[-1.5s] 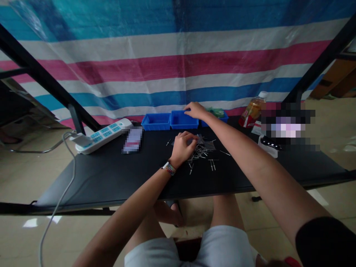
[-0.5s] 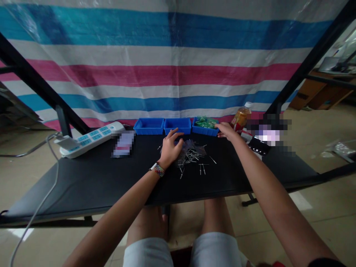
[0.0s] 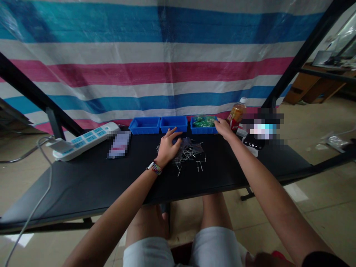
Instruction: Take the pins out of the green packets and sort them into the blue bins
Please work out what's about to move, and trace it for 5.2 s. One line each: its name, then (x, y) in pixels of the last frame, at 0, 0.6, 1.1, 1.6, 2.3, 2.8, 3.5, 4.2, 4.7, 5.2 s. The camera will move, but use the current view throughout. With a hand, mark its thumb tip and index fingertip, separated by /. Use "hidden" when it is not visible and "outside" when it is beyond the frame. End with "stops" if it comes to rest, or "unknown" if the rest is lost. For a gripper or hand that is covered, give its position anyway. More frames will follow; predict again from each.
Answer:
blue plastic bin: (204, 125) (215, 131) (208, 136) (209, 134) (218, 123) (207, 122) (199, 122) stops
pile of green packets: (204, 122) (216, 130) (201, 143) (201, 148) (201, 148) (201, 148) (201, 148) (195, 146) (185, 143) (188, 139)
pile of clear packets and white pins: (189, 152) (189, 152) (189, 152) (189, 152) (189, 152) (189, 152) (189, 152) (190, 159) (188, 162) (185, 153)
left hand: (180, 139)/(183, 133) (189, 144)/(190, 139) (193, 150)/(194, 136) (190, 146)/(191, 133) (192, 148)/(195, 139) (191, 148)/(194, 139) (192, 147)/(195, 140) (181, 142)/(188, 136) (176, 136)/(179, 136) (171, 135)/(172, 131)
right hand: (213, 123)/(213, 123) (218, 139)/(227, 128) (210, 152)/(210, 137) (215, 151)/(210, 139) (224, 140)/(222, 128) unknown

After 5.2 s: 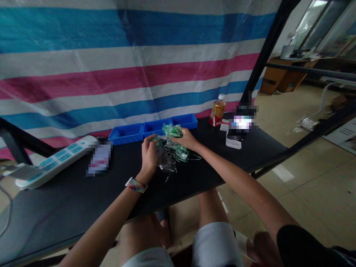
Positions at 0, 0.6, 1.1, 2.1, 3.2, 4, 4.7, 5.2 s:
pile of green packets: (174, 142) (173, 147) (177, 146) (154, 149) (160, 146) (161, 150) (162, 149) (159, 147)
pile of clear packets and white pins: (166, 158) (165, 159) (173, 161) (164, 169) (163, 158) (174, 161) (169, 162) (167, 163)
left hand: (154, 141)/(156, 136) (180, 166)/(180, 147) (172, 152)/(171, 138) (159, 162)/(153, 156) (159, 153)/(156, 148) (161, 172)/(154, 143) (162, 164)/(166, 151) (151, 142)/(151, 140)
right hand: (170, 138)/(171, 135) (181, 143)/(171, 133) (185, 165)/(182, 137) (169, 160)/(154, 150) (162, 163)/(164, 146) (164, 146)/(167, 136) (169, 167)/(159, 148) (160, 144)/(162, 142)

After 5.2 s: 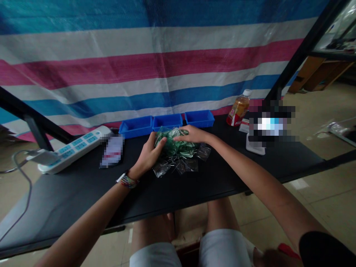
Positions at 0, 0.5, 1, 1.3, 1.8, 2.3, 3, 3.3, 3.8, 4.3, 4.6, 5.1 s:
pile of green packets: (175, 145) (175, 147) (176, 149) (175, 153) (179, 153) (175, 157) stops
pile of clear packets and white pins: (181, 162) (178, 164) (182, 164) (180, 167) (190, 166) stops
thin white pin: hidden hidden (173, 194) (173, 194) hidden hidden (174, 137) (174, 138) (176, 140) (175, 140) (177, 139) (175, 105)
left hand: (165, 138)/(164, 135) (161, 154)/(157, 133) (178, 169)/(174, 145) (169, 163)/(171, 144) (173, 152)/(178, 139) (173, 156)/(177, 149) (172, 139)/(172, 144) (173, 141)/(171, 145) (173, 140)/(171, 145) (173, 143)/(169, 143) (174, 144)/(170, 142) (170, 143)/(171, 143)
right hand: (174, 140)/(175, 138) (189, 157)/(179, 133) (182, 148)/(176, 139) (185, 148)/(180, 138) (156, 190)/(157, 189) (162, 162)/(165, 159) (177, 138)/(178, 137) (176, 139)/(177, 137) (179, 141)/(181, 139) (179, 142)/(180, 140) (180, 141)/(182, 139) (180, 110)/(177, 113)

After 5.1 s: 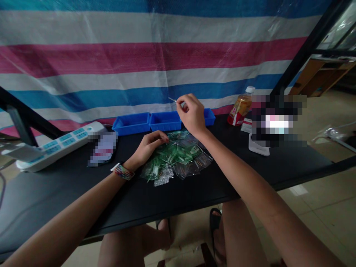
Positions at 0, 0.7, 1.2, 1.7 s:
thin white pin: (174, 100) (198, 150) (200, 143) (178, 137)
right hand: (180, 105)/(176, 108) (203, 150)/(206, 150) (206, 145)/(206, 144) (181, 138)/(183, 137)

